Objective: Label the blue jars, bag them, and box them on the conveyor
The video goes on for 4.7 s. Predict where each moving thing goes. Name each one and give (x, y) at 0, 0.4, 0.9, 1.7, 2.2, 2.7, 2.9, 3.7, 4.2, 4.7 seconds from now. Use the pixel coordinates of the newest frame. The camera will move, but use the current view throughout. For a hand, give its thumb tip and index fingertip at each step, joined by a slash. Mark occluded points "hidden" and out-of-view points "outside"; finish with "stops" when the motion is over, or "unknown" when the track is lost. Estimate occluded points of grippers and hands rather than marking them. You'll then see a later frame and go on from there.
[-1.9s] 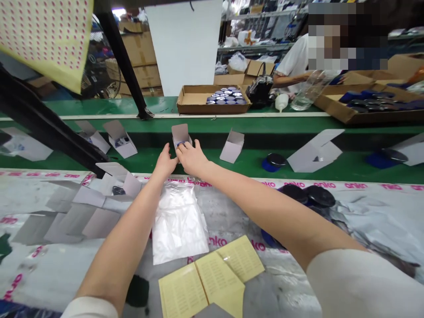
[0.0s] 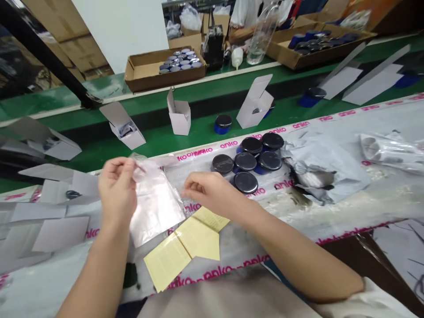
blue jar with black lid: (223, 125) (223, 125) (223, 125) (223, 125) (201, 128) (177, 177) (176, 180) (180, 188) (182, 187) (184, 186)
left hand: (138, 159)/(128, 162) (184, 221)/(193, 210) (190, 222)/(199, 222) (207, 140)/(199, 128) (203, 145)/(188, 129) (178, 191)/(173, 172) (184, 191)/(181, 171) (183, 195)/(187, 178) (183, 194)/(187, 179) (188, 194)/(186, 177)
right hand: (182, 195)/(188, 198) (202, 237)/(203, 229) (205, 222)/(203, 228) (236, 190)/(232, 196) (240, 174)/(236, 180) (194, 191)/(191, 189) (190, 185)/(190, 190) (191, 190)/(189, 193) (188, 189)/(187, 192) (195, 179)/(199, 181)

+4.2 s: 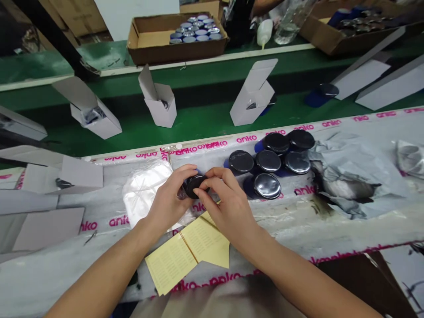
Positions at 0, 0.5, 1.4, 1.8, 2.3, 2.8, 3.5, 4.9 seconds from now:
blue jar with black lid: (193, 185) (196, 185) (177, 184) (177, 184) (177, 184) (186, 177) (174, 174) (146, 119)
clear plastic bag: hidden hidden (141, 169) (123, 151) (138, 158) (138, 151) (140, 151) (146, 118)
left hand: (191, 191)/(198, 175) (197, 192)/(197, 173) (134, 158)/(127, 161) (126, 160)/(120, 163) (144, 163)/(128, 158) (136, 156)/(126, 150) (158, 172)/(165, 165) (137, 121)/(99, 111)
right hand: (200, 188)/(198, 191) (209, 176)/(212, 180) (177, 160)/(170, 156) (144, 159)/(148, 161) (149, 155)/(153, 150) (186, 189)/(184, 162) (170, 175)/(181, 161) (148, 133)/(143, 111)

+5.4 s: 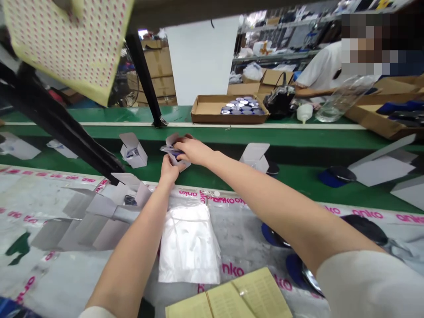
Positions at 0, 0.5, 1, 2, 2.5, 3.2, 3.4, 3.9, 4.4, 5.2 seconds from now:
small white open box: (176, 153) (176, 152) (176, 164) stops
yellow label sheet: (229, 302) (229, 302) (229, 302) (229, 302) (245, 312) (246, 307) (246, 307) (249, 308) (251, 308) (252, 312)
left hand: (185, 165)/(176, 154) (182, 169)/(175, 155) (193, 213)/(189, 213) (212, 219)/(209, 215) (238, 294)/(245, 297) (249, 290)/(248, 302) (249, 291)/(247, 302) (252, 294)/(247, 302) (252, 298)/(249, 292) (252, 290)/(250, 297)
right hand: (179, 157)/(175, 152) (184, 168)/(172, 155) (200, 229)/(201, 219) (267, 264)/(265, 265) (255, 298)/(247, 295) (257, 294)/(250, 293) (260, 296)/(252, 299) (258, 295)/(258, 303) (261, 297)/(256, 299) (265, 301)/(258, 301)

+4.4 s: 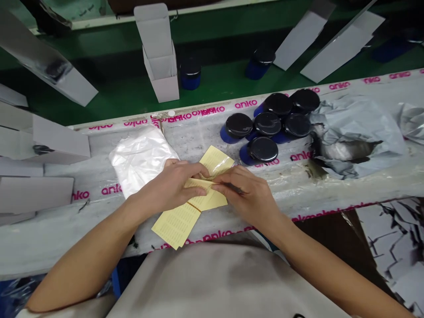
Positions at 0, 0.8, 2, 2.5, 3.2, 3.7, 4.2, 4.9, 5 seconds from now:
blue jar with black lid: (190, 73) (190, 73) (190, 73) (190, 73) (190, 73) (166, 78) (178, 80) (178, 124) (177, 125)
left hand: (208, 187)/(207, 184) (209, 182)/(208, 187) (220, 165)/(219, 168) (212, 164)/(210, 170) (200, 139)/(200, 137) (169, 88)/(169, 48) (186, 96)/(175, 67) (188, 144)/(184, 107) (189, 144)/(182, 109)
right hand: (215, 183)/(212, 186) (218, 184)/(213, 187) (229, 157)/(231, 167) (234, 149)/(236, 155) (230, 144)/(248, 125) (243, 128)/(263, 107) (252, 120)/(272, 99) (196, 127)/(206, 94) (194, 127)/(204, 102)

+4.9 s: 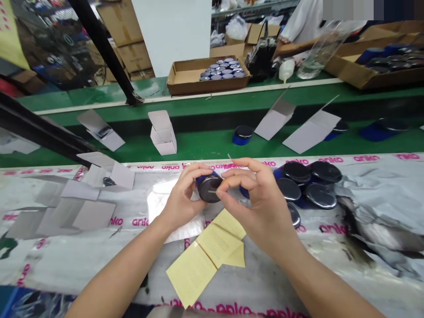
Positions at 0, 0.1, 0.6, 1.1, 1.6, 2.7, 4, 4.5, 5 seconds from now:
blue jar with black lid: (242, 135) (242, 135) (242, 135) (242, 135) (242, 135) (187, 182) (187, 196) stops
left hand: (213, 197)/(214, 173) (214, 197)/(213, 174) (214, 198)/(214, 176) (222, 206)/(216, 178) (226, 153)/(223, 134) (174, 161)/(189, 164) (179, 170)/(194, 175) (182, 171)/(196, 177) (184, 170)/(198, 178)
right hand: (222, 190)/(232, 173) (221, 190)/(231, 177) (222, 192)/(232, 169) (232, 186)/(249, 161) (270, 165)/(269, 173) (203, 192)/(205, 199) (201, 197)/(198, 198) (204, 201)/(202, 207) (200, 203)/(199, 214)

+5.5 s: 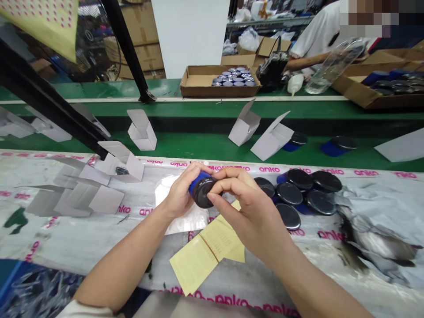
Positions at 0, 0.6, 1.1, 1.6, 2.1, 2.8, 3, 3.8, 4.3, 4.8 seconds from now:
blue jar with black lid: (216, 186) (216, 186) (216, 186) (216, 186) (216, 186) (216, 186) (216, 186) (224, 178) (212, 186) (211, 182)
blue jar with black lid: (203, 190) (211, 187) (248, 176) (241, 179) (233, 216) stops
small white open box: (142, 132) (142, 132) (140, 124) (198, 116) (180, 126) stops
clear plastic bag: hidden hidden hidden hidden (183, 178) (182, 165) (174, 162) (183, 161) (200, 167) (198, 166)
left hand: (201, 165)/(211, 174) (202, 162)/(211, 171) (153, 131)/(141, 111) (206, 122)/(207, 107) (180, 180)/(181, 179) (178, 163)/(178, 163) (179, 163)/(169, 167) (186, 162)/(186, 164) (198, 173)/(205, 175) (198, 173)/(205, 170)
right hand: (215, 193)/(212, 201) (211, 201)/(214, 161) (234, 185)/(244, 160) (232, 188)/(237, 165) (242, 223)/(221, 208) (185, 151)/(175, 145) (178, 165)/(181, 161) (219, 183)/(213, 163) (203, 189)/(211, 156) (196, 184)/(206, 169)

